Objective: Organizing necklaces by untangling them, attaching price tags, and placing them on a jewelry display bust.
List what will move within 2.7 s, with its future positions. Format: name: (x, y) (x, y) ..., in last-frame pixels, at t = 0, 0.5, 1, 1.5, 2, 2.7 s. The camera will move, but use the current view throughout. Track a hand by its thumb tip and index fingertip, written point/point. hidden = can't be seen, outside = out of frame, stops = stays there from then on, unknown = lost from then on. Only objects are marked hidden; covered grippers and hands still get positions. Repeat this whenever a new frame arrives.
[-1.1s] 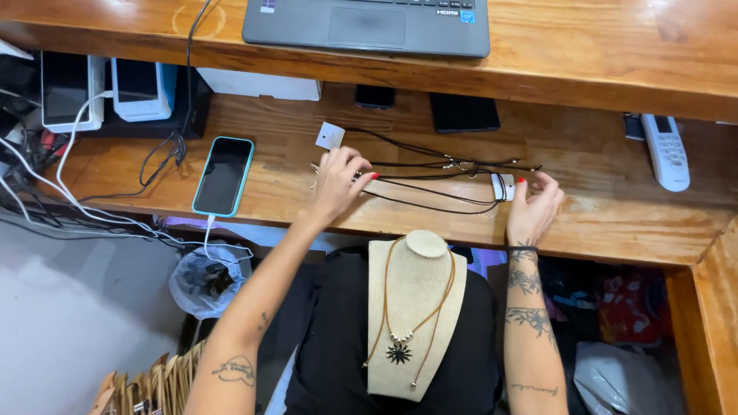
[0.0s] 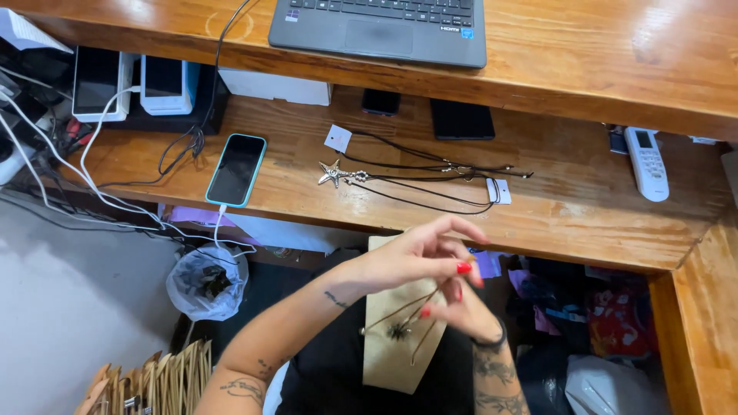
tan cord necklace with sun pendant: (415, 311) (466, 247) (421, 213) (410, 215) stops
left hand: (462, 265)/(483, 244) (431, 193)/(444, 164) (368, 187)/(377, 177) (344, 195)/(343, 196) (343, 190)/(337, 190) (416, 181)/(414, 177)
right hand: (417, 306)/(418, 282) (470, 303)/(463, 313) (473, 219)/(476, 230) (476, 214)/(472, 217) (566, 192)/(548, 215) (501, 201)/(498, 173)

